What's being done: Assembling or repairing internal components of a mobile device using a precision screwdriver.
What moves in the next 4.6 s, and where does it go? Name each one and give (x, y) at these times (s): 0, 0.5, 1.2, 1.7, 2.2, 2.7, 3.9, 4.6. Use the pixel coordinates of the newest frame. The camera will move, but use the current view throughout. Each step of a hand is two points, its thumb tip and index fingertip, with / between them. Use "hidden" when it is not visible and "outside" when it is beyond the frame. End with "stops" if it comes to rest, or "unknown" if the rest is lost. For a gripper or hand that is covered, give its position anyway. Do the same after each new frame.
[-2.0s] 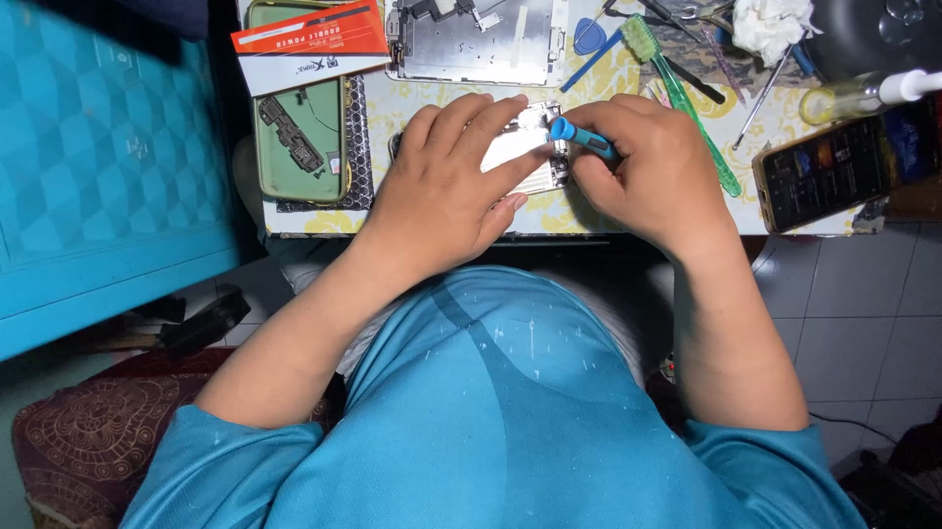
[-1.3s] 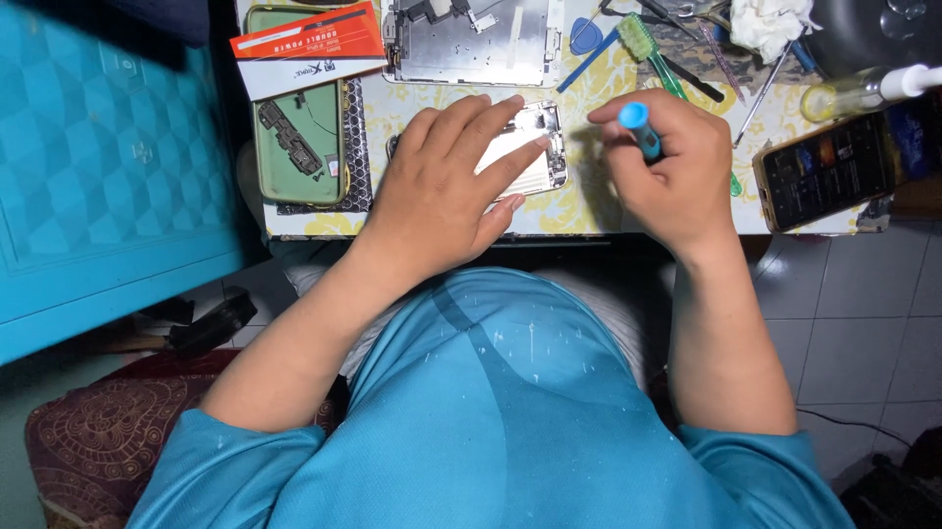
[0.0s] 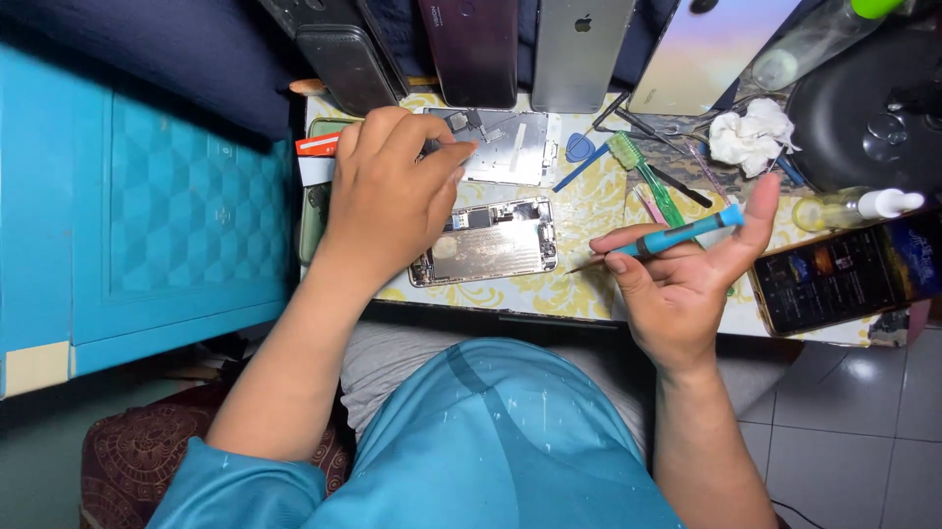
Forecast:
blue precision screwdriver: (662, 241) (654, 235) (656, 229) (655, 228) (657, 226) (664, 222) (698, 263) (680, 259)
left hand: (448, 167)/(468, 151) (458, 181)/(492, 162) (471, 147)/(466, 141) (493, 155)/(496, 156) (483, 146)/(506, 143) (473, 188)/(511, 152) (553, 241)/(528, 246) (550, 242)/(531, 244)
right hand: (618, 248)/(763, 187) (611, 258)/(720, 192) (615, 248)/(725, 186) (614, 245)/(724, 185) (618, 243)/(728, 184) (633, 237)/(743, 190) (623, 247)/(834, 300) (613, 243)/(800, 293)

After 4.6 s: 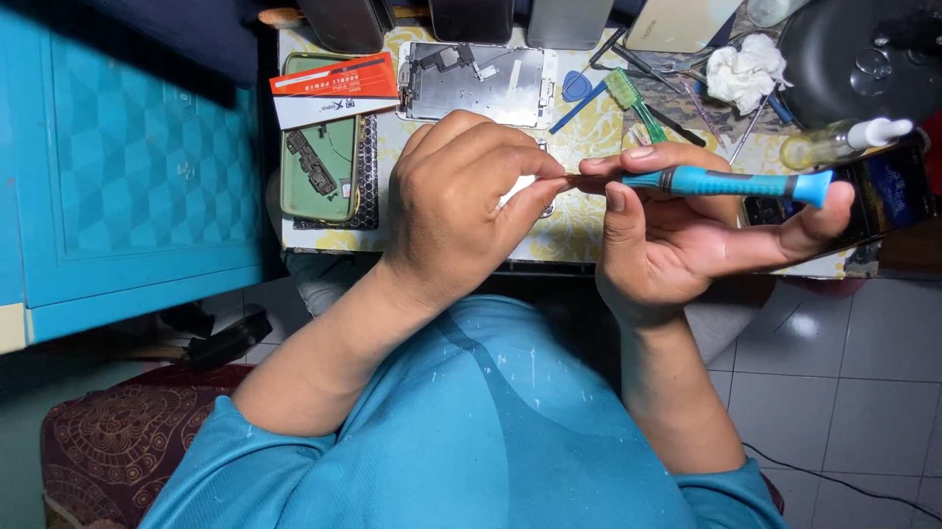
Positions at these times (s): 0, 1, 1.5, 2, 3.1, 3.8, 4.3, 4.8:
blue precision screwdriver: (701, 182) (616, 133) (596, 132) (594, 135) (560, 151) (546, 157) stops
left hand: (568, 170)/(549, 172) (523, 225)/(525, 177) (518, 224)/(529, 168) (517, 225)/(530, 171) (512, 220)/(538, 188) stops
right hand: (626, 175)/(830, 201) (583, 154)/(663, 109) (570, 152)/(634, 108) (568, 154)/(632, 111) (569, 163)/(611, 150) (593, 147)/(593, 146) (581, 134)/(598, 138) (539, 156)/(584, 137)

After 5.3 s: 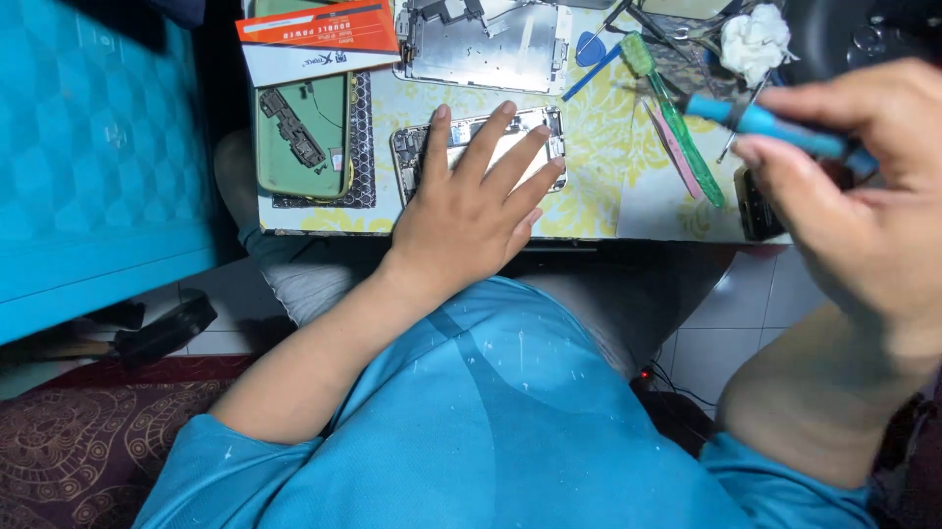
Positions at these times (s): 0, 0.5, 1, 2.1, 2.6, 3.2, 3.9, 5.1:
blue precision screwdriver: (751, 121) (670, 242) (631, 276) (712, 228) (710, 200) (768, 141) (771, 161) (716, 169)
left hand: (541, 213)/(564, 161) (536, 207)/(565, 165) (547, 250)/(536, 272) (472, 91)/(496, 65) (478, 90)/(504, 74) (624, 140)/(601, 135) (560, 111)/(546, 116) (515, 200)/(521, 180)
right hand: (743, 135)/(776, 97) (649, 242)/(632, 247) (584, 251)/(598, 289) (692, 233)/(699, 190) (679, 211)/(800, 134) (727, 135)/(908, 125) (714, 138)/(883, 130) (686, 170)/(820, 153)

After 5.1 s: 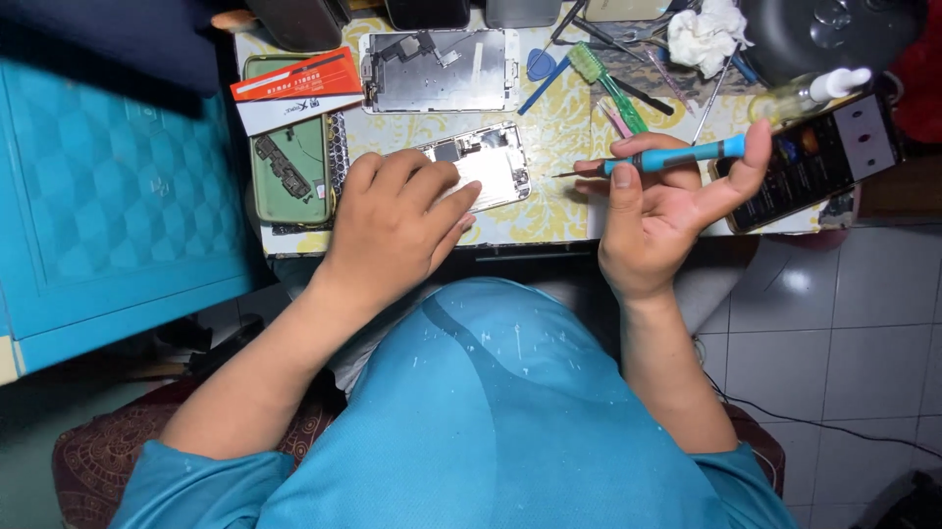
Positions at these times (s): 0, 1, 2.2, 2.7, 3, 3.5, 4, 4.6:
blue precision screwdriver: (656, 160) (611, 199) (621, 175) (624, 180) (622, 186) (619, 176) (572, 135) (558, 139)
left hand: (471, 208)/(472, 189) (502, 193)/(488, 200) (503, 192)/(491, 184) (502, 194)/(496, 198) (504, 196)/(498, 199) (505, 200)/(485, 167) (483, 199)/(500, 172) (483, 205)/(502, 172)
right hand: (632, 165)/(753, 134) (581, 195)/(712, 185) (591, 174)/(717, 151) (593, 178)/(722, 159) (591, 183)/(721, 170) (591, 175)/(711, 156) (556, 146)/(610, 103) (548, 149)/(593, 111)

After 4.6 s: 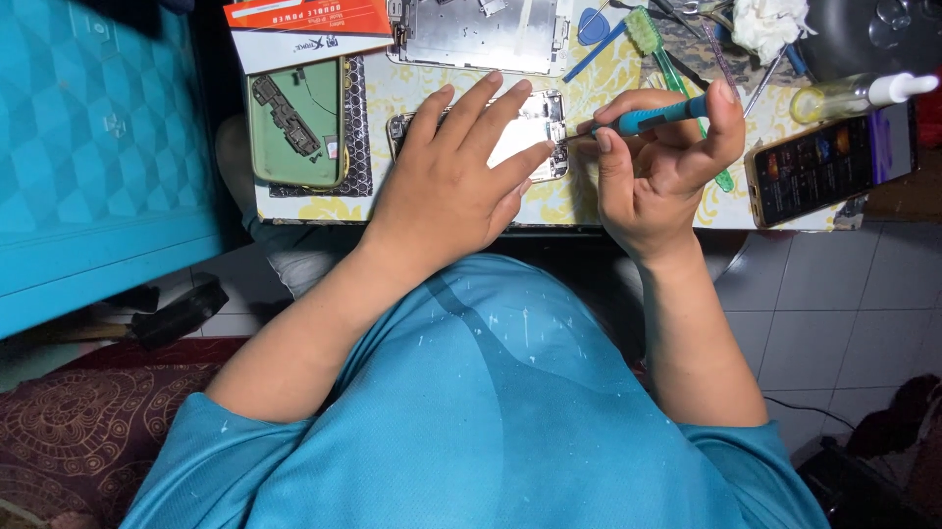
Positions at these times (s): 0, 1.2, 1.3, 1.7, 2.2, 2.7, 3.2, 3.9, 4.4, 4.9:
blue precision screwdriver: (642, 119) (573, 140) (584, 128) (572, 135) (583, 131) (582, 130) (585, 111) (654, 108) (654, 113) (661, 112)
left hand: (523, 182)/(549, 147) (516, 180)/(548, 156) (518, 177)/(544, 159) (520, 174)/(548, 157) (517, 179)/(551, 157) (515, 178)/(548, 160) (517, 184)/(547, 155) (531, 178)/(530, 148) (531, 180)/(544, 142) (530, 178)/(544, 136)
right hand: (615, 128)/(708, 94) (598, 121)/(644, 123) (600, 114)/(621, 88) (571, 118)/(631, 109) (603, 132)/(628, 103) (599, 122)/(625, 100) (579, 121)/(560, 48) (620, 118)/(727, 70) (615, 122)/(721, 76) (623, 119)/(742, 75)

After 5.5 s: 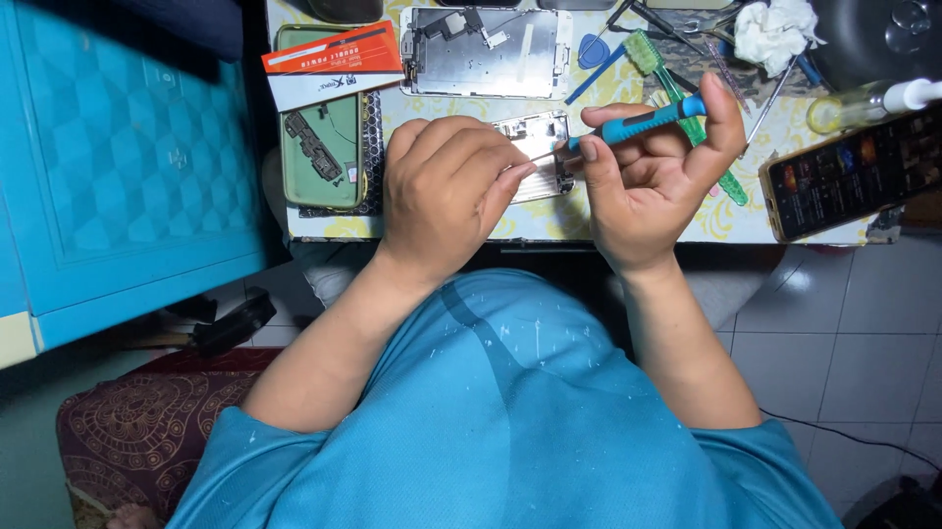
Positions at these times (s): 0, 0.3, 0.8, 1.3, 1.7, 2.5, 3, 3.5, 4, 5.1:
blue precision screwdriver: (623, 129) (634, 121) (651, 117) (665, 123) (666, 124) (679, 123) (678, 122) (676, 122) (677, 130) (612, 162)
left hand: (530, 160)/(517, 163) (543, 162)/(524, 132) (508, 82)/(505, 76) (456, 96)/(495, 44) (474, 91)/(515, 48) (504, 80)/(503, 80) (498, 111)/(511, 104) (520, 139)/(535, 117) (527, 119)/(515, 121) (519, 153)/(506, 162)
right hand: (594, 134)/(703, 87) (609, 126)/(722, 79) (621, 121)/(740, 82) (633, 129)/(753, 88) (636, 130)/(759, 91) (654, 124)/(778, 94) (655, 121)/(778, 92) (651, 125)/(773, 89) (653, 132)/(781, 97) (578, 161)/(698, 147)

